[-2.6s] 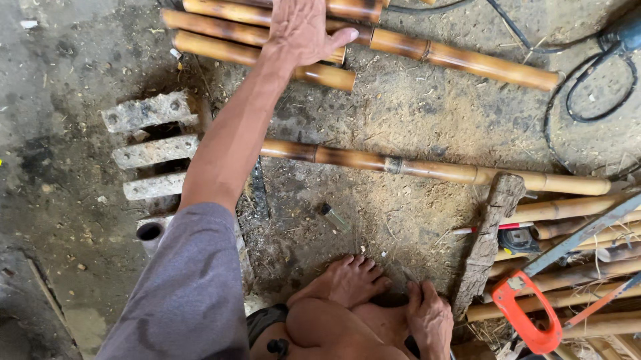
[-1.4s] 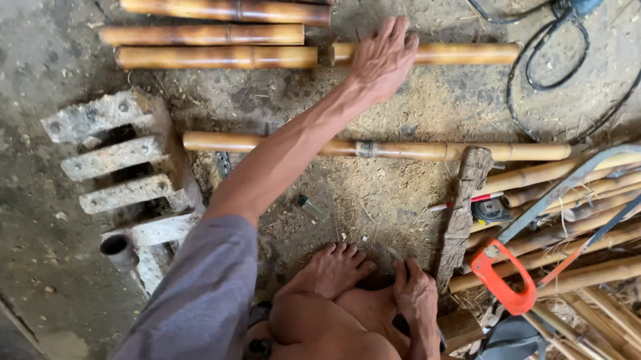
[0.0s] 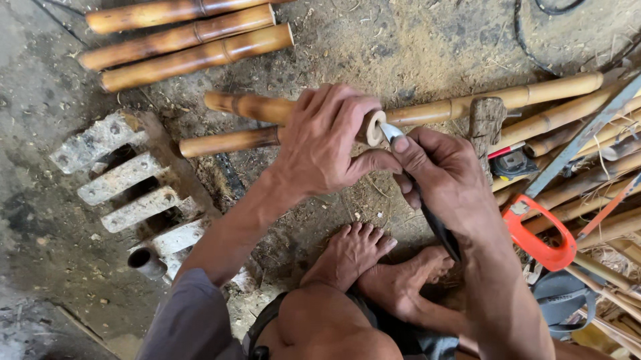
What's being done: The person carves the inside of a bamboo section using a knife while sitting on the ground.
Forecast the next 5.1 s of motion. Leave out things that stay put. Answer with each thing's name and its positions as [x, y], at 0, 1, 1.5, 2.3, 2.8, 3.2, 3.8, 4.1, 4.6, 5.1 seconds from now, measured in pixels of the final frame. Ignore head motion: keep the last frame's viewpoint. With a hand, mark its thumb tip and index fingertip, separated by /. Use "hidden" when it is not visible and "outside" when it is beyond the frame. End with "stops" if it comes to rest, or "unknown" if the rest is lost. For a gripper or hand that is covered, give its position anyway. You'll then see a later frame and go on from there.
black-handled carving knife: [421, 190] [424, 173] [421, 184] [417, 168] [411, 166] [406, 183] [409, 199] [410, 201] [401, 189] [402, 173]
left hand: [397, 167]/[374, 107] [398, 177]/[371, 130] [397, 175]/[368, 111] [394, 180]/[361, 127] [394, 180]/[355, 135] [390, 161]/[366, 123] [390, 179]/[364, 121] [392, 172]/[366, 119] [387, 149]/[371, 117] [385, 172]/[368, 136]
right hand: [395, 139]/[399, 172] [395, 151]/[413, 177] [391, 142]/[380, 142] [387, 145]/[377, 138] [380, 146]/[370, 131] [382, 149]/[379, 154] [379, 147]/[380, 174] [382, 141]/[368, 157] [381, 135]/[384, 167] [376, 137]/[382, 158]

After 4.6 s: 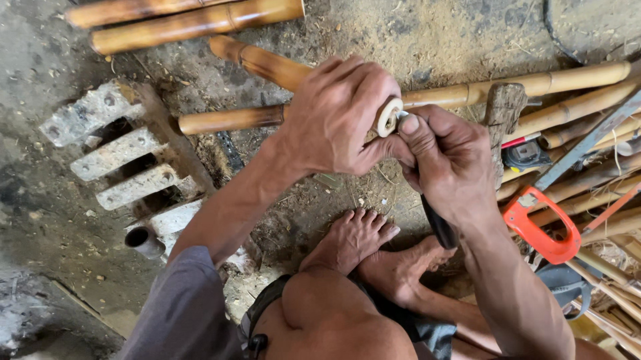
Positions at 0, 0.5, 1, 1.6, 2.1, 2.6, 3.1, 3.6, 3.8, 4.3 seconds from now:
scorched bamboo section: [303, 79] [298, 84] [298, 77] [297, 78] [297, 79] [296, 84] [291, 74] [296, 81] stops
black-handled carving knife: [421, 178] [422, 160] [425, 178] [422, 175] [427, 185] [420, 182] [417, 175] [425, 179] [422, 172] [431, 164]
left hand: [407, 133]/[391, 98] [401, 158]/[384, 119] [402, 158]/[389, 83] [409, 145]/[384, 98] [407, 175]/[381, 103] [406, 171]/[381, 113] [400, 170]/[377, 93] [408, 166]/[379, 109] [405, 147]/[378, 111] [404, 161]/[381, 101]
right hand: [403, 118]/[403, 153] [397, 120]/[400, 144] [406, 123]/[397, 144] [396, 121]/[401, 161] [387, 135]/[404, 172] [389, 133]/[406, 176] [388, 126]/[393, 161] [389, 127]/[416, 172] [384, 125]/[412, 168] [402, 124]/[396, 139]

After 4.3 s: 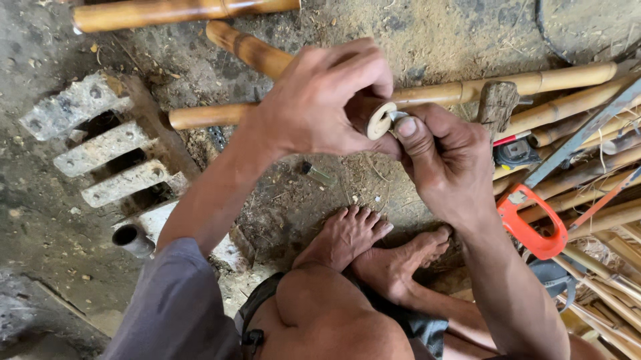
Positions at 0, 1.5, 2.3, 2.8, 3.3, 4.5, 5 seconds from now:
scorched bamboo section: [296, 75] [292, 90] [290, 100] [290, 105] [293, 104] [302, 118] [307, 105]
black-handled carving knife: [429, 160] [452, 161] [495, 156] [470, 182] [454, 194] [430, 183] [411, 234]
left hand: [402, 157]/[379, 95] [387, 121]/[380, 97] [382, 128]/[370, 123] [384, 126]/[371, 125] [393, 118]/[376, 121] [346, 117]/[346, 155] [338, 119]/[332, 110]
right hand: [400, 120]/[394, 134] [411, 146]/[402, 94] [395, 151]/[392, 139] [390, 161]/[387, 165] [387, 160]/[409, 200] [394, 167]/[401, 162] [378, 221]/[389, 193]

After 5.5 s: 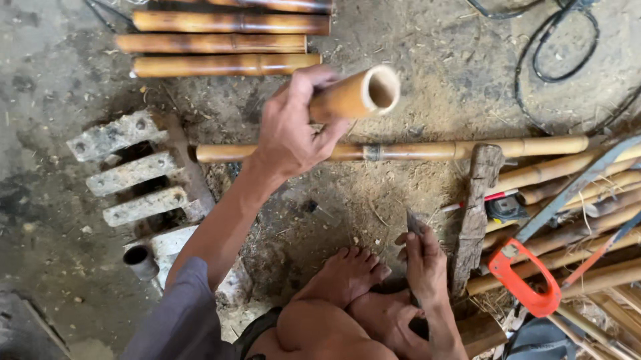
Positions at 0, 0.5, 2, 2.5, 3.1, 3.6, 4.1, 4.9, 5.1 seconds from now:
scorched bamboo section: [340, 100] [356, 115] [371, 135] [375, 137] [369, 132] [364, 129] [371, 129] [363, 133] [361, 130]
black-handled carving knife: [418, 265] [463, 244] [495, 228] [506, 211] [499, 223] [497, 240] [500, 210] [500, 206] [492, 236]
left hand: [349, 112]/[332, 80] [422, 164]/[426, 123] [480, 237]/[450, 173] [475, 211]/[463, 160] [476, 210]/[455, 159] [475, 221]/[452, 156] [471, 201]/[462, 154] [473, 212]/[450, 165] [474, 223]/[445, 161]
right hand: [410, 235]/[407, 228] [465, 219]/[459, 237] [466, 215]/[487, 242] [486, 189]/[493, 222] [477, 198]/[490, 228] [470, 204]/[478, 234] [474, 188]/[484, 216] [472, 189]/[480, 203] [465, 198]/[473, 228]

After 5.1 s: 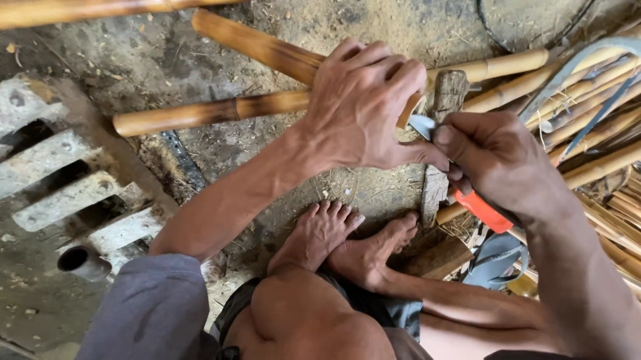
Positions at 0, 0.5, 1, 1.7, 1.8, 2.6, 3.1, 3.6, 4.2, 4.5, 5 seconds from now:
black-handled carving knife: [466, 172] [469, 141] [465, 154] [467, 168] [467, 171] [465, 172] [472, 118] [457, 155] [471, 126] [466, 163] [500, 138]
left hand: [448, 163]/[411, 93] [451, 143]/[418, 81] [450, 152]/[409, 90] [440, 156]/[413, 85] [443, 160]/[407, 88] [449, 165]/[401, 87] [441, 152]/[409, 90] [432, 167]/[393, 81] [438, 153]/[399, 88] [441, 163]/[409, 79] [450, 136]/[403, 98]
right hand: [436, 134]/[445, 166] [437, 117]/[457, 150] [431, 133]/[449, 165] [440, 136]/[446, 168] [437, 132]/[450, 168] [431, 135]/[434, 166] [448, 113]/[452, 130] [432, 132]/[445, 174] [451, 112]/[463, 144] [441, 136]/[445, 169] [444, 117]/[468, 134]

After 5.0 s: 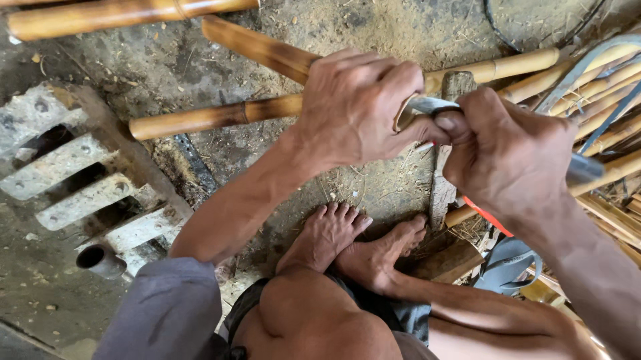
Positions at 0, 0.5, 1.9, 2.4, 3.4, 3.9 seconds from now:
black-handled carving knife: [501, 135] [486, 165] [483, 130] [493, 138] [479, 123] [472, 142]
left hand: [450, 135]/[404, 98] [448, 145]/[420, 80] [442, 116]/[415, 88] [450, 139]/[414, 72] [441, 146]/[416, 84] [446, 153]/[408, 81]
right hand: [444, 116]/[469, 132] [450, 129]/[458, 160] [444, 111]/[475, 152] [473, 99]/[474, 140] [452, 111]/[465, 122] [448, 120]/[460, 156]

